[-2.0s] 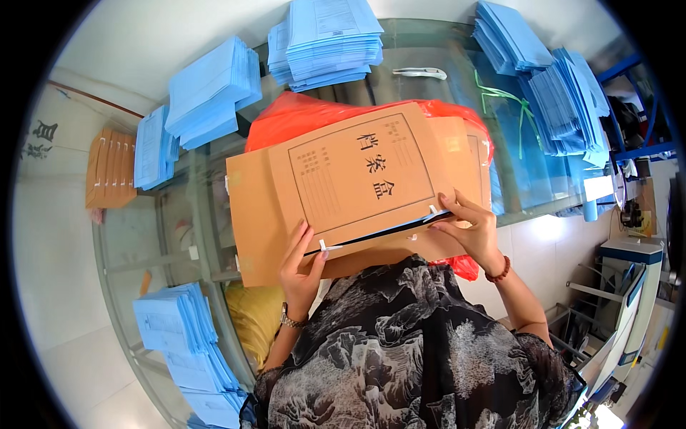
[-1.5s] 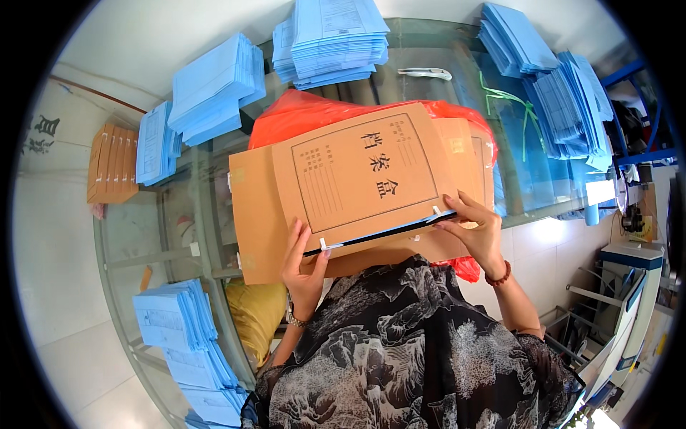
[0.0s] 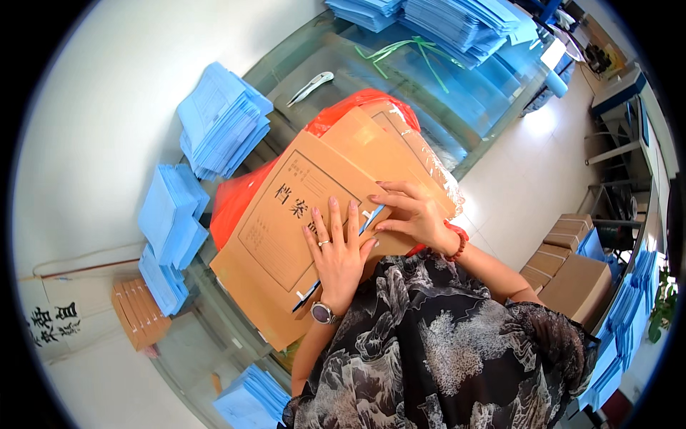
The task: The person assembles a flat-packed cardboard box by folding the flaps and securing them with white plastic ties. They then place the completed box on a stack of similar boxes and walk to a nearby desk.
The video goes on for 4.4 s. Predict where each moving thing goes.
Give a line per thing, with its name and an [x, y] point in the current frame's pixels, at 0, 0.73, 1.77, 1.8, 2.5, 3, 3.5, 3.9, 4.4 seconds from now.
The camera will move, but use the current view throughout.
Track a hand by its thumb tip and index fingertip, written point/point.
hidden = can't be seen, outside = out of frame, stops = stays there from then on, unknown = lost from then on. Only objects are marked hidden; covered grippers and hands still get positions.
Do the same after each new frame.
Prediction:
left hand: [372, 240]/[351, 205] [377, 228]/[371, 185] [372, 215]/[375, 196] [371, 215]/[375, 196] [373, 215]/[371, 202] [371, 220]/[372, 208] [373, 218]/[374, 204] [371, 214]/[376, 199] [378, 208]/[372, 204]
right hand: [380, 227]/[374, 198] [380, 225]/[381, 197] [382, 220]/[387, 198] [383, 217]/[386, 197] [385, 231]/[383, 203] [380, 222]/[383, 205] [379, 219]/[385, 206] [380, 219]/[382, 206] [376, 208]/[380, 205]

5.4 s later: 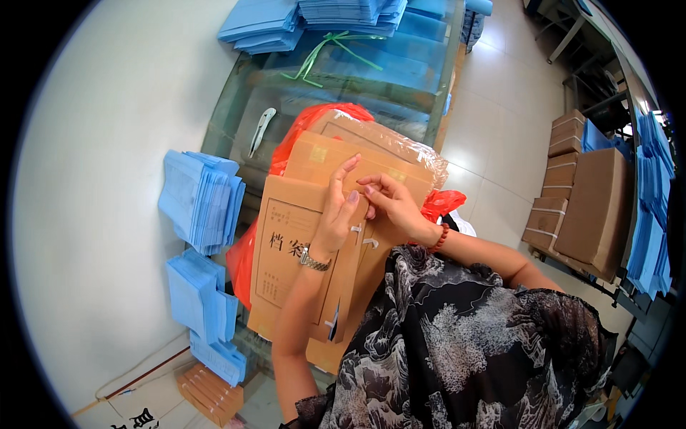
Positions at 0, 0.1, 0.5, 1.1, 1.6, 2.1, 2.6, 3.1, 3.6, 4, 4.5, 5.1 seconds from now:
brown cardboard archive box: [305, 257] [305, 258] [303, 256] [306, 255] [304, 254] [300, 246] [298, 241] [299, 239] [298, 237] [299, 234] stops
left hand: [356, 192]/[352, 159] [347, 194]/[346, 155] [348, 198]/[355, 153] [362, 234]/[359, 176] [359, 233]/[358, 175] [349, 225]/[346, 169] [347, 220]/[342, 163] [348, 222]/[340, 160] [345, 217]/[334, 154] [346, 218]/[337, 154] [346, 217]/[341, 153] [349, 217]/[344, 152]
right hand: [361, 199]/[361, 189] [365, 221]/[362, 208] [364, 233]/[362, 225] [371, 226]/[375, 220] [374, 223]/[374, 217] [367, 212]/[364, 205] [356, 208]/[354, 209] [345, 211]/[345, 208] [341, 208]/[341, 204] [352, 195]/[351, 195] [358, 198]/[357, 192] [362, 197]/[360, 192]

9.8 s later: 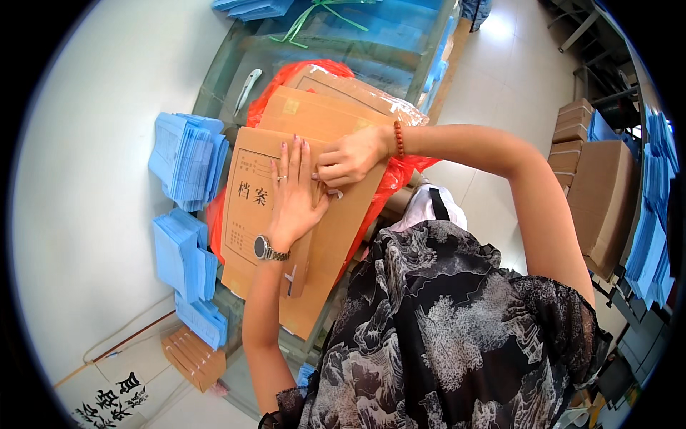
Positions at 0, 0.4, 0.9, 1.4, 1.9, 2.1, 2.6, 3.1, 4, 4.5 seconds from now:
brown cardboard archive box: [274, 207] [274, 207] [274, 208] [273, 209] [270, 210] [268, 213] [265, 252] [241, 265] [254, 287] [250, 285]
right hand: [334, 179]/[327, 173] [331, 189]/[338, 175] [333, 183]/[334, 174] [330, 190]/[334, 175] [328, 174]/[307, 160] [327, 188]/[305, 169] [315, 202]/[289, 184] [245, 205]/[231, 193] [280, 226]/[256, 224] [272, 215]/[249, 216]

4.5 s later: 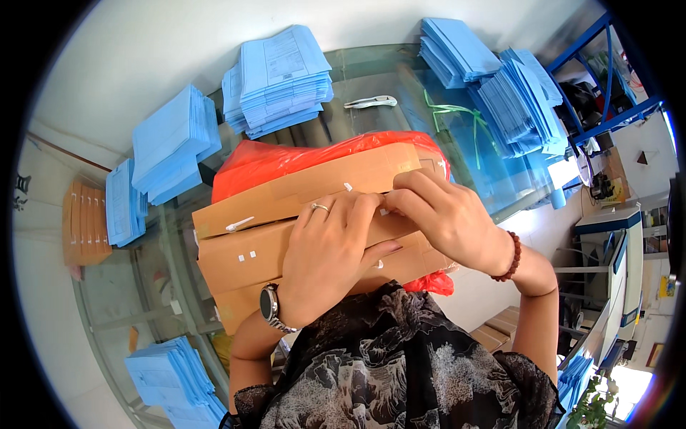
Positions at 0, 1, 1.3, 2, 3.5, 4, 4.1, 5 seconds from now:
brown cardboard archive box: [319, 238] [325, 246] [331, 259] [331, 260] [332, 252] [333, 250] [333, 250] [335, 290]
left hand: [396, 244]/[372, 199] [380, 248]/[391, 226] [388, 259]/[394, 241] [400, 267]/[385, 248] [395, 263]/[376, 247] [393, 263]/[382, 236] [393, 263]/[382, 235] [258, 321]/[250, 284]
right hand: [407, 216]/[402, 201] [425, 212]/[425, 199] [436, 227]/[437, 211] [430, 236]/[440, 219] [428, 243]/[419, 218] [414, 260]/[411, 192] [412, 262]/[409, 193] [452, 264]/[440, 233]

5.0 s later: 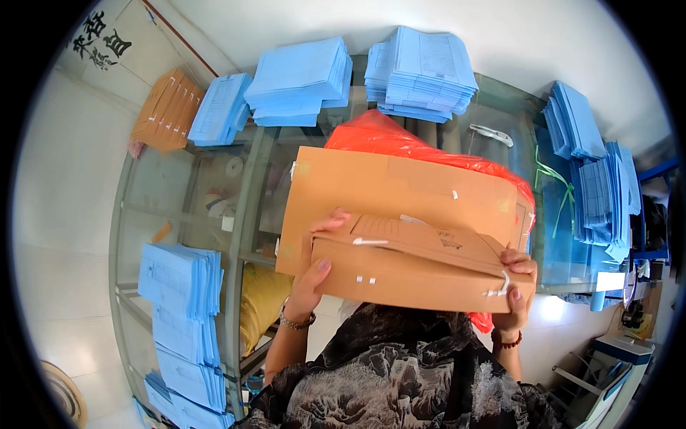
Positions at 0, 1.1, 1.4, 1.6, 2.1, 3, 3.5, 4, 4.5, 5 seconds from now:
brown cardboard archive box: [416, 265] [435, 220] [441, 215] [441, 213] [444, 214] [440, 215] [439, 216] [437, 215] stops
left hand: [331, 259]/[339, 224] [382, 259]/[365, 225] [388, 254]/[375, 223] [389, 253]/[377, 222] [400, 236]/[391, 199] [397, 268]/[392, 230] [394, 272]/[387, 236] [392, 270]/[387, 243] [387, 269]/[386, 251] [387, 265]/[384, 254]
right hand: [515, 291]/[513, 262] [392, 270]/[394, 229] [404, 262]/[402, 230] [407, 257]/[405, 229] [412, 254]/[413, 231] [406, 256]/[406, 233] [402, 258]/[402, 234] [401, 267]/[397, 236] stops

